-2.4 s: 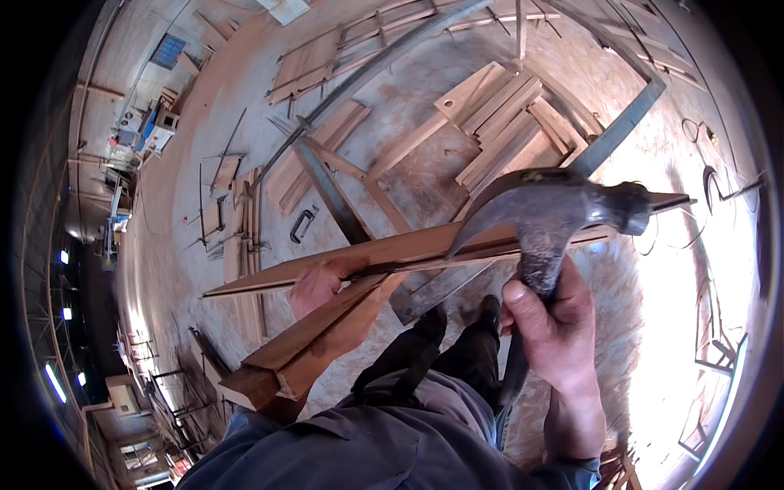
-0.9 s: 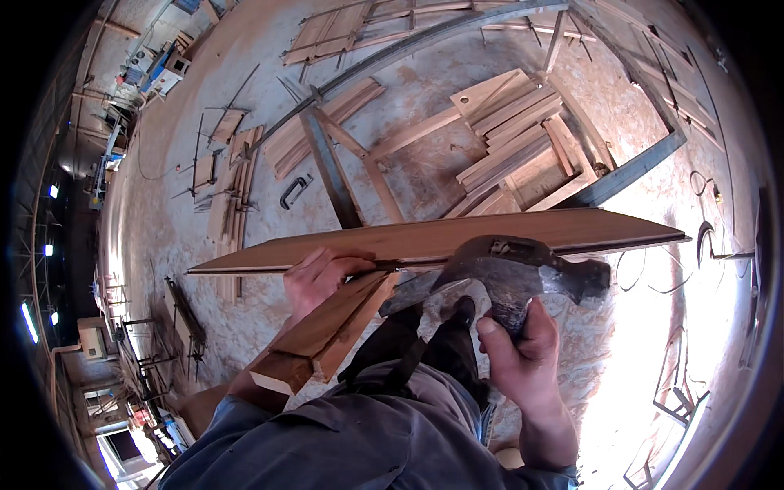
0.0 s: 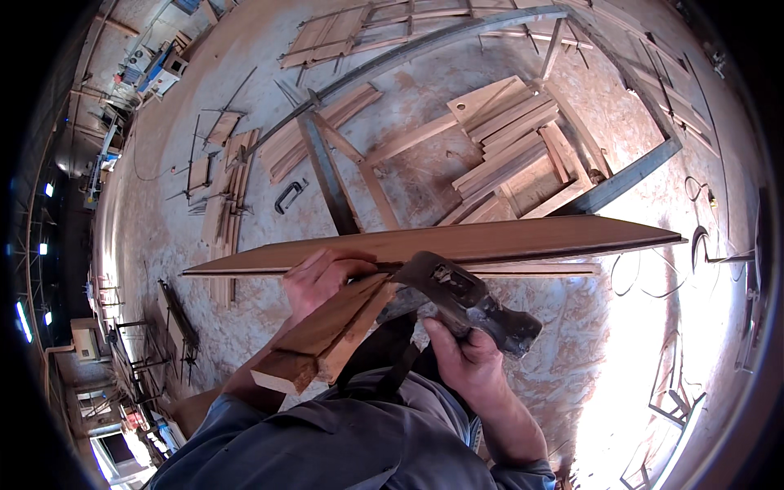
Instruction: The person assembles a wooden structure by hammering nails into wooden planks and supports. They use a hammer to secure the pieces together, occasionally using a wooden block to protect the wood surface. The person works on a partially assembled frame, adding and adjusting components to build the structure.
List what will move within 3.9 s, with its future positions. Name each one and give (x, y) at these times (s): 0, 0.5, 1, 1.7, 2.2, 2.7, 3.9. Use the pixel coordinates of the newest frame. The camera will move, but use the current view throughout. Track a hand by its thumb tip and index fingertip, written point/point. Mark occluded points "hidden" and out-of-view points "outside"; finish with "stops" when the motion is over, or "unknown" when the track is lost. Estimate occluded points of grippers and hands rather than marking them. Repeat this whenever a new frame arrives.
claw hammer: (463, 316) (457, 316) (453, 328) (454, 326) (470, 321) (525, 353) (390, 396)
wide wooden panel: (423, 244) (424, 242) (433, 245) (434, 248) (430, 249) (437, 254) (388, 255)
tapered wooden brace: (328, 331) (328, 331) (328, 331) (340, 347) (342, 346) (348, 335) hidden
left hand: (377, 282)/(371, 269) (374, 282)/(368, 267) (380, 289)/(366, 243) (382, 295)/(389, 257) (385, 293)/(381, 254) (394, 281)/(385, 252) (384, 281)/(371, 222)
right hand: (427, 322)/(431, 303) (421, 322)/(422, 313) (417, 331)/(434, 311) (425, 335)/(440, 313) (431, 336)/(449, 313) (498, 385)/(515, 359) (443, 426)/(498, 401)

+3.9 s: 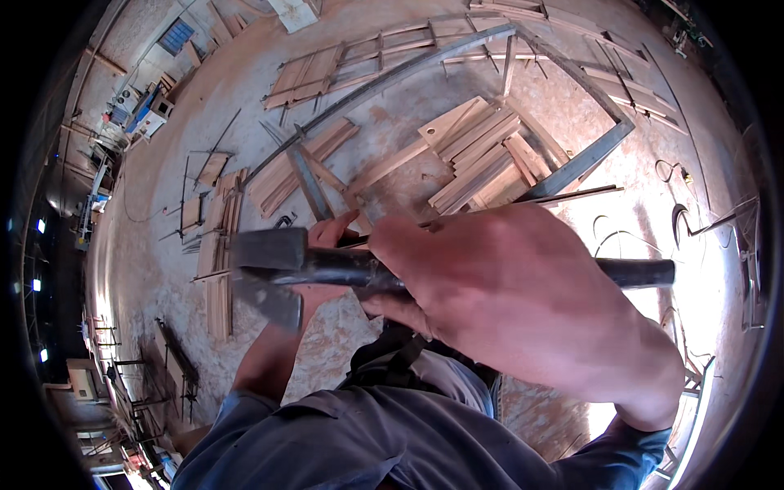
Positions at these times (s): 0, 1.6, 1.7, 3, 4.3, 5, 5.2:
claw hammer: (361, 269) (403, 219) (401, 217) (465, 272) (438, 268) (439, 270) (422, 291)
wide wooden panel: (368, 240) (387, 234) (381, 235) (393, 206) (400, 207) stops
tapered wooden brace: (374, 300) (375, 242) (373, 239) (368, 204) (373, 209) stops
left hand: (366, 261)/(352, 215) (363, 236)/(350, 215) (362, 234)/(348, 213) (370, 206)/(343, 194) (371, 203)/(344, 185) stops
right hand: (405, 303)/(436, 267) (410, 242)/(435, 219) (409, 237)/(433, 216) (459, 262)/(458, 276) (439, 257)/(430, 271) (434, 267)/(431, 279) (412, 296)/(419, 294)

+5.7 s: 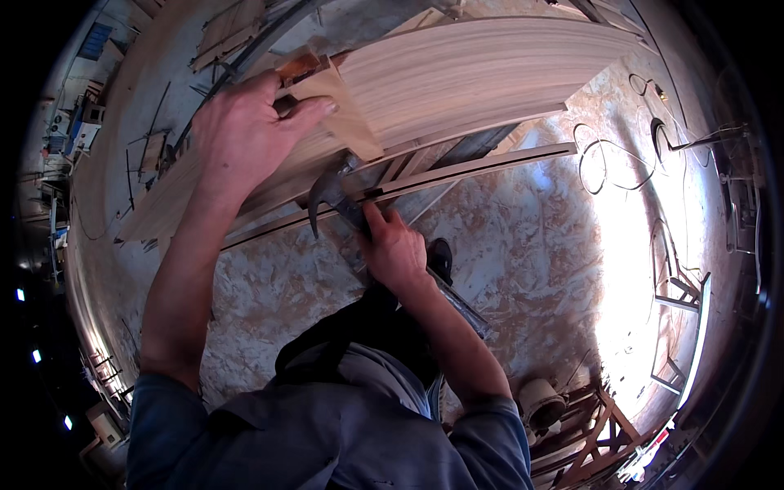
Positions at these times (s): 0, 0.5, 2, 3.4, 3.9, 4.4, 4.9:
claw hammer: (361, 220) (392, 236) outside outside outside outside outside
wide wooden panel: (392, 98) (381, 106) (341, 124) (298, 134) (260, 172) (271, 149) (285, 135)
grooved wooden rail: (386, 191) (386, 191) (386, 191) (386, 191) (380, 196) (386, 203) (348, 230)
left hand: (330, 105)/(283, 89) (335, 110)/(291, 104) (356, 118)/(312, 107) (333, 182)/(313, 146) (381, 204)/(373, 192) (369, 218)/(361, 210) (331, 244)/(320, 223)
right hand: (360, 240)/(366, 208) (395, 260)/(402, 235) (399, 46)/(463, 76) (462, 13)/(475, 20) (490, 12)/(490, 14) (478, 8)/(480, 9) (471, 4)/(477, 14)

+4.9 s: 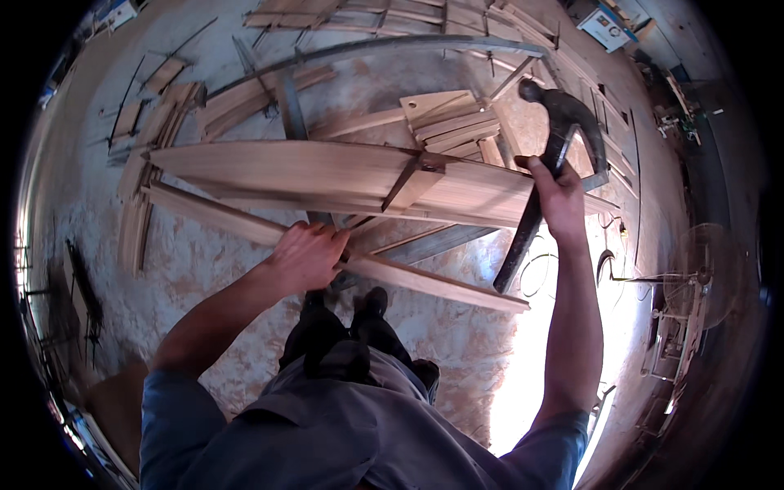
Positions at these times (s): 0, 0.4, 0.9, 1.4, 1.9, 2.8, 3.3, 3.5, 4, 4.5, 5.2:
claw hammer: (551, 159) (544, 151) (668, 122) (683, 309) (450, 233) (440, 222) (450, 222) (480, 234) (520, 185) (516, 159) (505, 166)
wide wooden panel: (374, 178) (444, 190) (471, 223) (471, 223) (449, 194) (425, 200) (429, 189) (434, 200) stops
tapered wooden brace: (414, 181) (414, 181) (414, 181) (414, 181) (413, 192) stops
grooved wooden rail: (353, 260) (364, 219) (394, 171) (411, 145) (407, 139) (406, 146) (411, 150) stops
left hand: (335, 265)/(334, 244) (320, 215)/(326, 191) (347, 177)/(344, 143) (371, 166)/(362, 127) (362, 168)/(351, 127) (352, 177)/(354, 121) (360, 168)/(346, 136) (361, 168)/(346, 137) (365, 170)/(352, 140) (368, 174)/(354, 144) (368, 177)/(353, 148)
right hand: (532, 158)/(528, 161) (529, 154)/(534, 167) (648, 108)/(632, 120) unknown

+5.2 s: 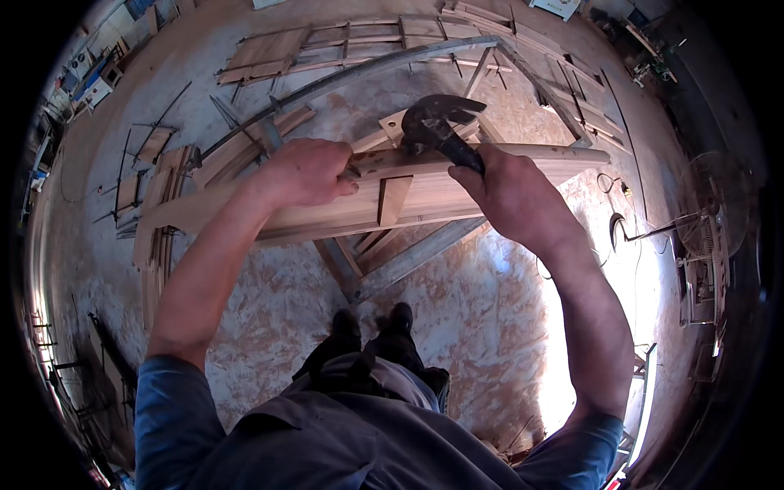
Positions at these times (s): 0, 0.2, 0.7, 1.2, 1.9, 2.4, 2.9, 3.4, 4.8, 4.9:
claw hammer: (456, 147) (490, 111) (476, 152) (473, 150) (532, 301) (482, 343) (468, 313) (444, 300) (542, 317) (544, 316)
wide wooden panel: (410, 198) (410, 198) (410, 198) (423, 198) (407, 270) (407, 283) (417, 254) (415, 237) (453, 229) (453, 229)
grooved wooden rail: (382, 163) (380, 162) (385, 164) (390, 163) (413, 310) (427, 343) (425, 312) (405, 290) (454, 286) (454, 285)
left hand: (350, 190)/(332, 170) (346, 191)/(329, 171) (348, 192)/(333, 173) (340, 189)/(331, 164) (355, 315)/(365, 291) (381, 356)/(392, 337) (361, 322)/(372, 303) (336, 300)/(350, 279) (463, 280)/(473, 263) (460, 281)/(474, 263)
right hand: (457, 169)/(480, 178) (482, 140)/(505, 156) (473, 172)/(494, 181) (475, 175)/(495, 182) (511, 303)/(506, 288) (473, 343)/(466, 341) (458, 313)/(454, 310) (434, 293)/(431, 288) (544, 317)/(536, 327) (546, 315)/(539, 325)

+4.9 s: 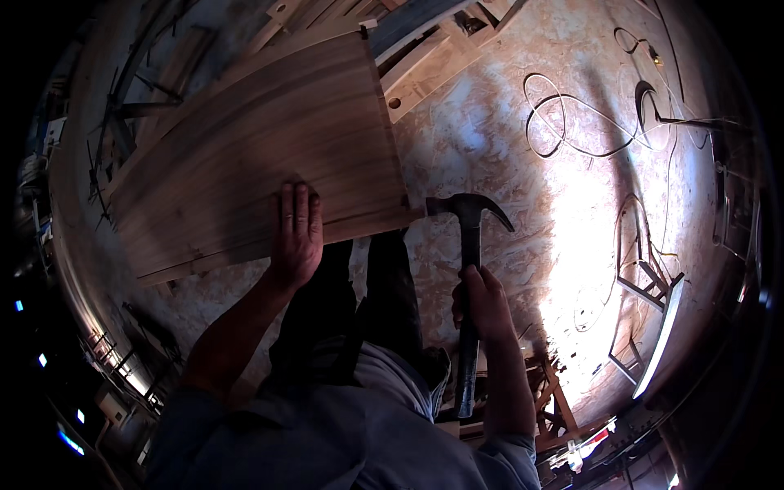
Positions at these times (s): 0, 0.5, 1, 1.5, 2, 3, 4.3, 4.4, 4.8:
claw hammer: (470, 263) (493, 261) (468, 271) (498, 189) (482, 81) (457, 71) (533, 207) (534, 210) (497, 168)
wide wooden panel: (270, 153) (271, 158) (268, 157) (249, 152) (254, 159) (252, 163) (221, 194) (215, 194) (204, 193)
grooved wooden rail: (263, 250) (268, 253) (273, 250) (273, 269) (273, 269) (273, 269) (273, 269) (273, 269) (251, 259)
left hand: (311, 219)/(315, 195) (311, 218)/(315, 198) (315, 218)/(315, 199) (311, 195)/(284, 144) (277, 81)/(259, 60) (271, 81)/(255, 73) (286, 88)/(269, 75) (277, 99)/(257, 80) (211, 239)/(190, 226)
right hand: (472, 264)/(461, 276) (483, 268)/(473, 279) (462, 276)/(460, 289) (497, 189)/(485, 206) (483, 69)/(464, 91) (447, 65)/(440, 92) (520, 225)/(519, 238) (520, 222)/(520, 237) (486, 197)/(487, 219)

